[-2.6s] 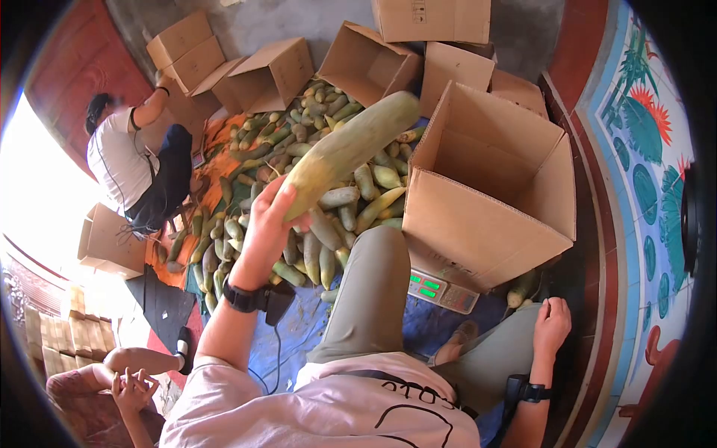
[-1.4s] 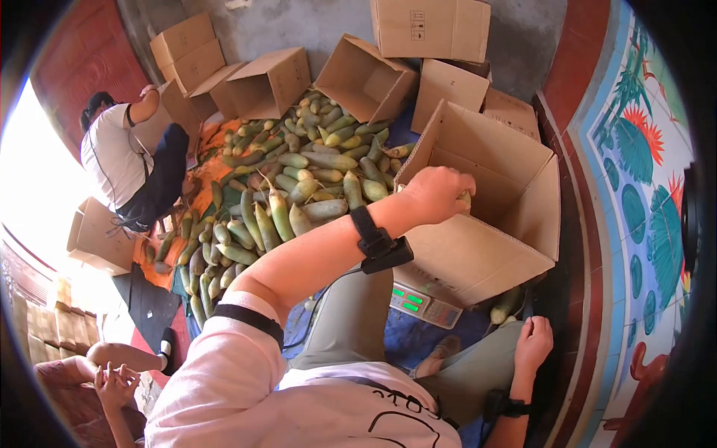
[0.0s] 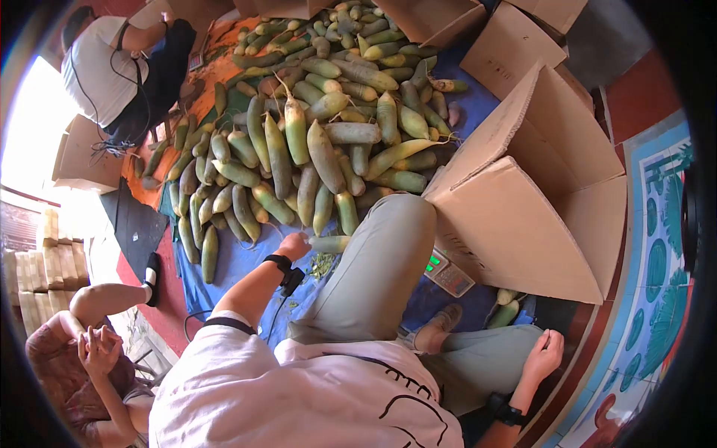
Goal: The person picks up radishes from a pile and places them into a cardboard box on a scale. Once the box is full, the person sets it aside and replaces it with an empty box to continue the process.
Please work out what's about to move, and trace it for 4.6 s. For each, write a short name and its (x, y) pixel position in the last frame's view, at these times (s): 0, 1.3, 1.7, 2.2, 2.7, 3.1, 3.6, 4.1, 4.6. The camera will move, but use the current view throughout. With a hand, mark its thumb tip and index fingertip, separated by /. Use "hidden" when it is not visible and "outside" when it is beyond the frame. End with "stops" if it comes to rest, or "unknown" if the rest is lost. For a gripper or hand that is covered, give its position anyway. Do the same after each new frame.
green radish with long thin root: (329, 243) (336, 242) (365, 165) (552, 184) (570, 192) hidden hidden hidden hidden
left hand: (309, 246)/(307, 239) (332, 246)/(323, 254) (343, 193)/(345, 190) (539, 189)/(516, 162) (560, 205)/(568, 175) (510, 206)/(531, 180) (330, 177)/(324, 163) (319, 184)/(314, 175) (316, 151)/(323, 129)

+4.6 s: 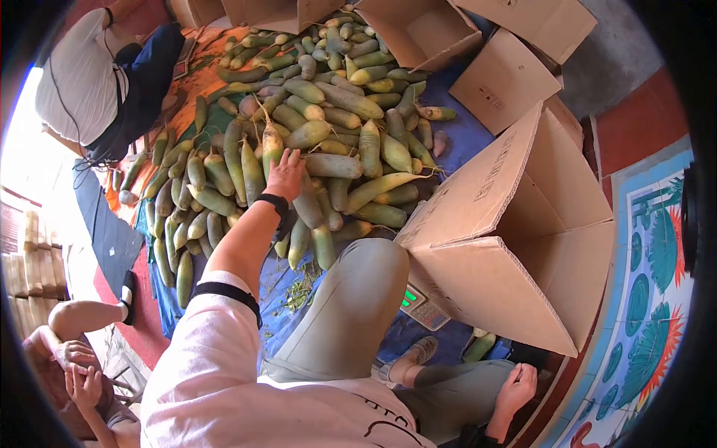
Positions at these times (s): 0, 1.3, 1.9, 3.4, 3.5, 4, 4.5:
thick gray-green radish: (305, 198) (301, 266) (437, 240) hidden hidden hidden hidden
left hand: (294, 184)/(302, 160) (305, 271)/(289, 275) (354, 245)/(345, 219) (542, 262)/(538, 259) (548, 259)/(545, 253) (478, 278)/(511, 243) (407, 323)/(432, 294)
right hand: (520, 366)/(521, 370) (522, 372)/(523, 375) (525, 380)/(526, 383) (524, 382)/(526, 383) (524, 381)/(526, 382) (526, 380)/(527, 383) (529, 376)/(528, 379)

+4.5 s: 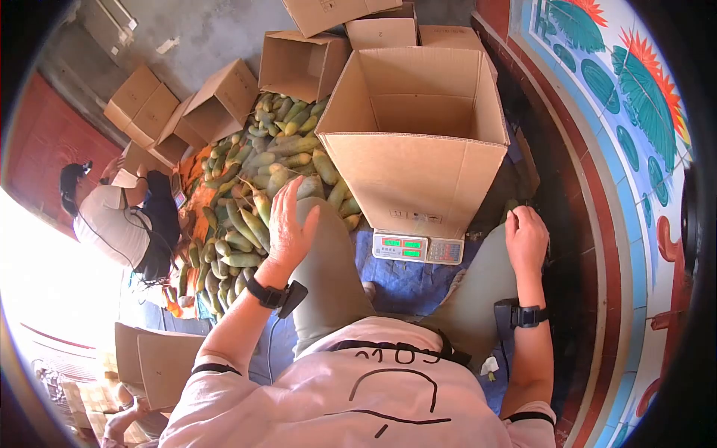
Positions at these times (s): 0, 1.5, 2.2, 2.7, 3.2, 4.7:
left hand: (315, 209)/(299, 178) (307, 208)/(294, 182) (311, 204)/(300, 179) (307, 199)/(296, 178) (290, 215)/(282, 209) (309, 209)/(307, 199)

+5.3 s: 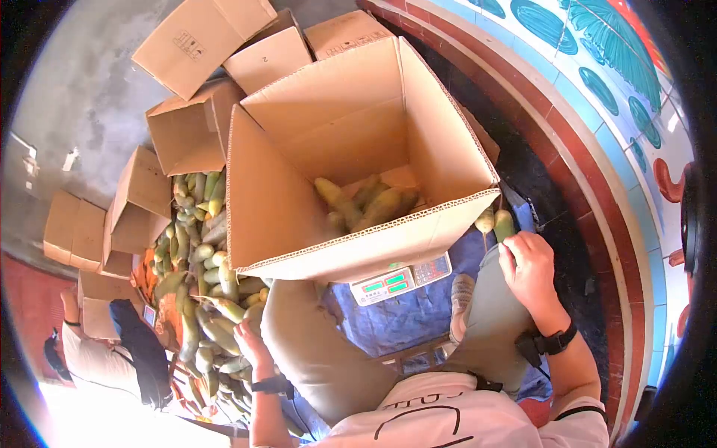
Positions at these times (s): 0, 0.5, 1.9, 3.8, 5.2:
blunt gray-green radish: (254, 316) (223, 349) (345, 222) hidden hidden
left hand: (258, 331)/(249, 320) (202, 361)/(189, 353) (330, 220)/(325, 207) (259, 339)/(264, 323) (232, 334)/(245, 316)

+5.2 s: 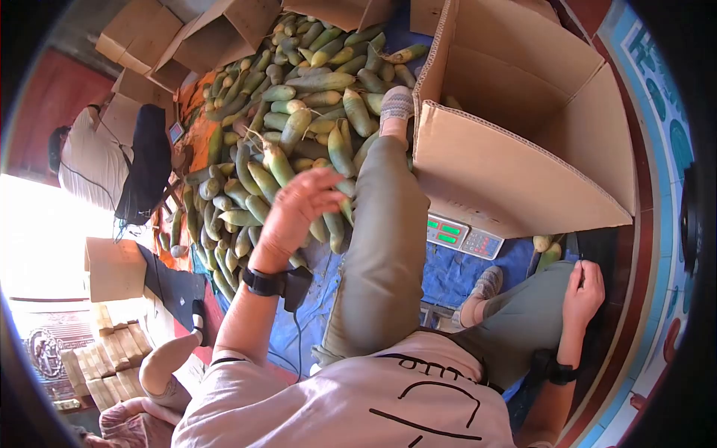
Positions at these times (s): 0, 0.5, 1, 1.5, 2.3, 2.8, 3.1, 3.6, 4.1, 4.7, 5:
large open cardboard box: (515, 129) (515, 129) (515, 129) (515, 129) (515, 129) (515, 129) (526, 118) (515, 118) (211, 116) (183, 283) (190, 301)
left hand: (306, 180)/(329, 169) (317, 202)/(317, 199) (332, 207)/(326, 186) (337, 219)/(335, 203) (257, 237)/(265, 226) (338, 111)/(345, 107) (441, 51)/(424, 70) (411, 92)/(402, 109) (116, 207)/(122, 195) (152, 366)/(154, 368) (163, 382)/(170, 388)
right hand: (580, 263)/(582, 266) (580, 263)/(582, 264) (579, 263)/(580, 265) (576, 257)/(579, 260) (582, 264)/(584, 272) (645, 201)/(633, 210) (608, 143)/(606, 152) (617, 171)/(607, 167) outside/(362, 9) (288, 157)/(287, 158) (376, 158)/(367, 159)

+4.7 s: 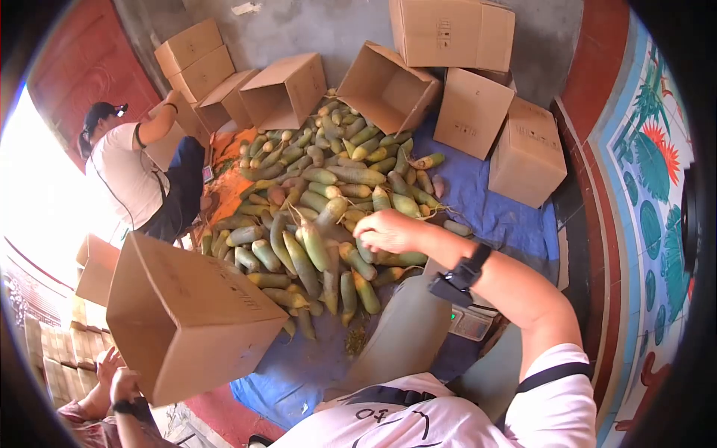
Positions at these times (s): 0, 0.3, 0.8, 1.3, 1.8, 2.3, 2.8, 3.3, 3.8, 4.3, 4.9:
large open cardboard box: (190, 317) (199, 335) (231, 342) (310, 354) hidden hidden hidden hidden hidden hidden hidden
left hand: (139, 380)/(140, 384) (156, 399)/(161, 407) (161, 261)/(164, 236) (472, 262)/(465, 251) (469, 293)/(464, 283) (477, 304)/(475, 295) (477, 301)/(475, 292) (476, 296)/(474, 287) (478, 296)/(476, 287) (485, 303)/(481, 294) (484, 304)/(482, 296)
right hand: (363, 239)/(357, 239) (417, 250)/(408, 250) (544, 283)/(538, 280) (576, 339)/(572, 337) (570, 354)/(571, 351) (560, 385)/(565, 382) unknown

